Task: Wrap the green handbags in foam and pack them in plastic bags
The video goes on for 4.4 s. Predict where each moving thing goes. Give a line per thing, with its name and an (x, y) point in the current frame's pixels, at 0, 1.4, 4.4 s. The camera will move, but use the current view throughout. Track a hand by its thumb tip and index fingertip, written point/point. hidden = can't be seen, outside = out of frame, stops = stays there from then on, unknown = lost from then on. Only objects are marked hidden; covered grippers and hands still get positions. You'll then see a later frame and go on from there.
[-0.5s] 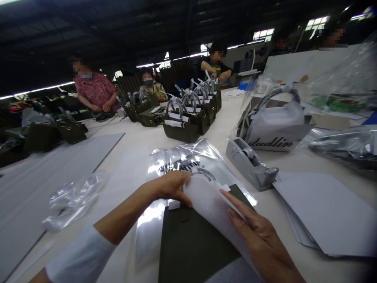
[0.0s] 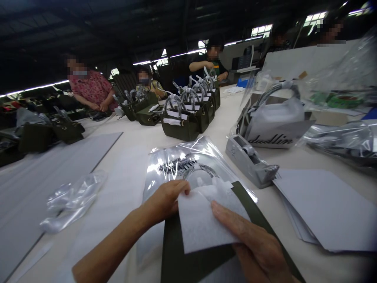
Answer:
green handbag: (215, 240) (218, 270) (219, 250)
white foam sheet: (209, 216) (210, 265) (215, 252)
left hand: (185, 197)/(187, 195) outside/(181, 276) outside
right hand: (233, 235)/(215, 213) outside (253, 175)/(257, 177)

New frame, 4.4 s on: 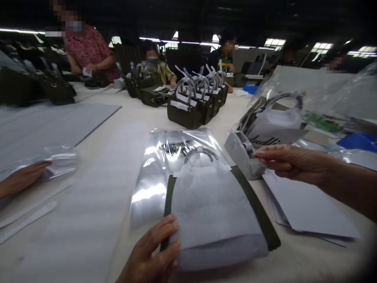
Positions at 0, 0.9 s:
green handbag: (217, 212) (194, 225)
white foam sheet: (213, 214) (195, 225)
left hand: (168, 261)/(180, 251) (166, 271)/(172, 255)
right hand: (258, 156)/(260, 159) (189, 201)/(188, 204)

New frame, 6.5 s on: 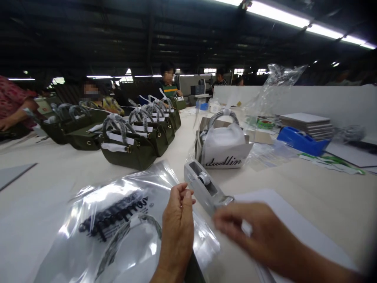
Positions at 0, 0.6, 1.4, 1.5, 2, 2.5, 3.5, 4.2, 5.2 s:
left hand: (187, 191)/(187, 188) (189, 193)/(187, 190) (207, 182)/(199, 171) (208, 183)/(202, 173) (208, 182)/(203, 176) (211, 183)/(204, 176) (211, 184)/(204, 178) (212, 184)/(204, 176) (214, 190)/(202, 175)
right hand: (222, 205)/(216, 201) (212, 186)/(198, 174) (207, 179)/(205, 172) (209, 180)/(206, 172) (210, 175)/(205, 175) (208, 174)/(204, 176) (207, 175)/(204, 177) (207, 172)/(205, 175) (225, 184)/(225, 188)

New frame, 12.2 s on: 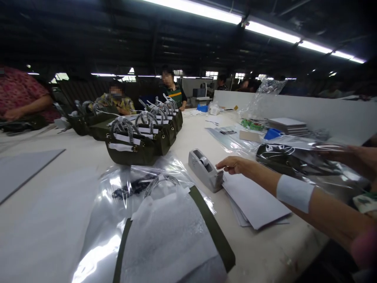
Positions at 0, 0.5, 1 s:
green handbag: (172, 240) (172, 240) (182, 248)
white foam sheet: (171, 240) (171, 240) (179, 249)
right hand: (217, 163)/(219, 166) (225, 178)/(229, 183) (220, 212)/(225, 215)

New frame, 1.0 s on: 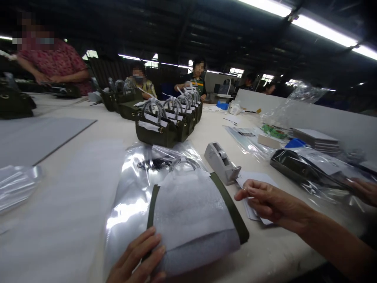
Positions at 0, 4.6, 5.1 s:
left hand: (158, 266)/(165, 252) (172, 234)/(174, 222) (166, 219)/(166, 223)

